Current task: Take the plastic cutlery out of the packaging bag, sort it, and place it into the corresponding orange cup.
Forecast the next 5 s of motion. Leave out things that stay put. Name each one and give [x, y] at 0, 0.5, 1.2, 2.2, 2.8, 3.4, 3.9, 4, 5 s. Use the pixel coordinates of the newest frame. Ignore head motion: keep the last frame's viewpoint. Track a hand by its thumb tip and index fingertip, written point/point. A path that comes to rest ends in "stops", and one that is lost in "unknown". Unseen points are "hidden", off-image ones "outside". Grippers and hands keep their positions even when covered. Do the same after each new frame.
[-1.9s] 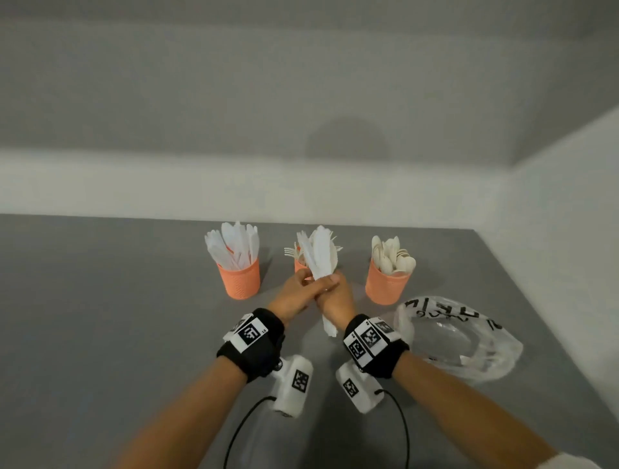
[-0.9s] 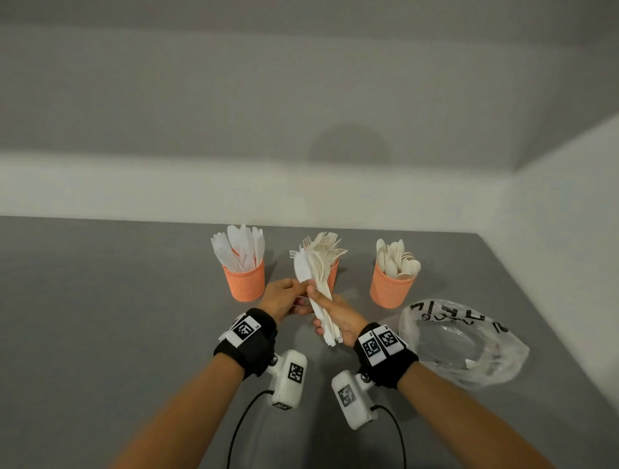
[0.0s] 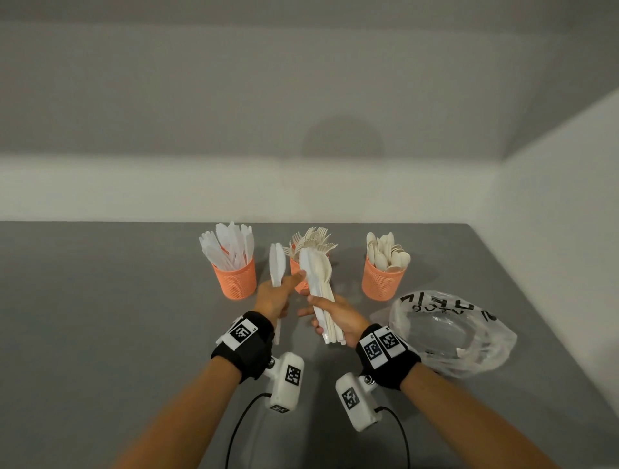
bunch of white plastic knives: [278, 280] [287, 280] [283, 285] [273, 277] [294, 285] [264, 292] [208, 203] [204, 189] [216, 238]
bunch of cream plastic spoons: [324, 293] [324, 294] [328, 295] [333, 294] [337, 291] [321, 298] [309, 279] [308, 275] [301, 267]
left hand: [302, 271]/[295, 283] [305, 278]/[306, 284] [312, 276]/[310, 290] [280, 269]/[288, 273] [321, 274]/[311, 291] [275, 271]/[279, 278] [226, 194]/[227, 213] [220, 180]/[221, 196] [251, 225]/[252, 227]
right hand: [307, 296]/[300, 293] [306, 297]/[299, 300] [314, 301]/[300, 300] [318, 301]/[307, 306] [324, 300]/[309, 301] [317, 287]/[308, 300] [302, 277]/[294, 278] [301, 271]/[293, 274] [300, 258]/[292, 270]

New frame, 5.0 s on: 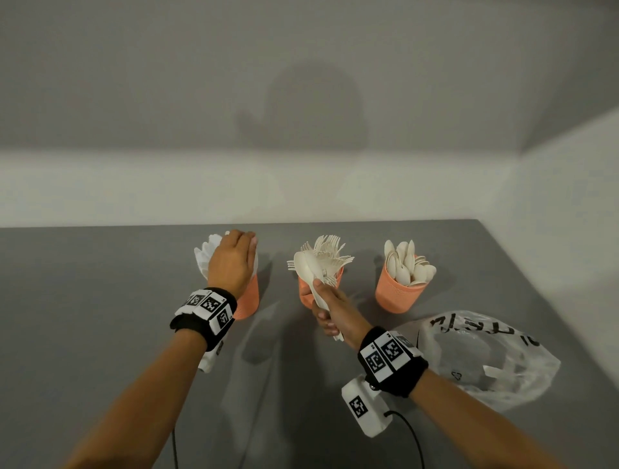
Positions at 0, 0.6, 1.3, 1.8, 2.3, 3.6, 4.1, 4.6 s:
bunch of cream plastic spoons: [318, 290] [326, 293] [347, 314] [366, 321] [403, 313] [410, 315] [477, 242] [447, 235]
cream plastic fork: hidden hidden hidden hidden [386, 303] [382, 293] [307, 228] [307, 232]
left hand: [254, 239]/[254, 239] [264, 240]/[238, 219] [334, 278]/[334, 274] [363, 282]/[371, 273] [381, 283]/[380, 271] [400, 284]/[406, 297] [292, 194]/[307, 218] [297, 201]/[309, 226]
right hand: [315, 278]/[308, 295] [324, 277]/[313, 299] [343, 294]/[323, 317] [352, 317]/[344, 315] [392, 299]/[377, 312] [406, 297]/[392, 291] [488, 233]/[490, 227] [452, 225]/[451, 220]

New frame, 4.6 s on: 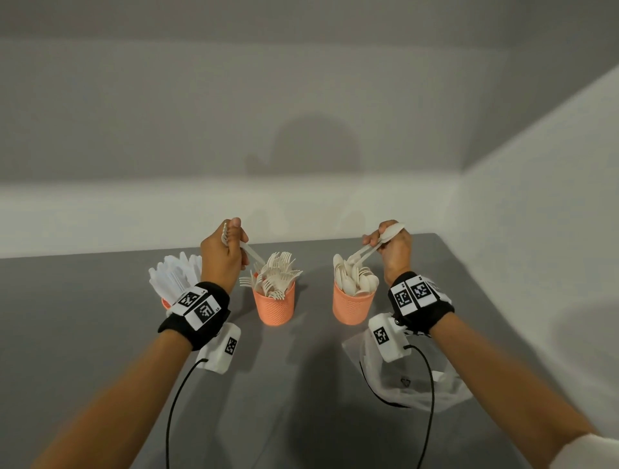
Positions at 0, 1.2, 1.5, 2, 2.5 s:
bunch of cream plastic spoons: [378, 244] [357, 269] hidden hidden hidden
left hand: [232, 218]/[245, 240] [273, 242]/[266, 231] [276, 248]/[273, 252] [306, 278]/[277, 250] [303, 274]/[288, 251]
right hand: [383, 235]/[378, 230] [371, 261]/[356, 257] [362, 255]/[357, 248] [328, 273]/[339, 250] [326, 272]/[335, 249]

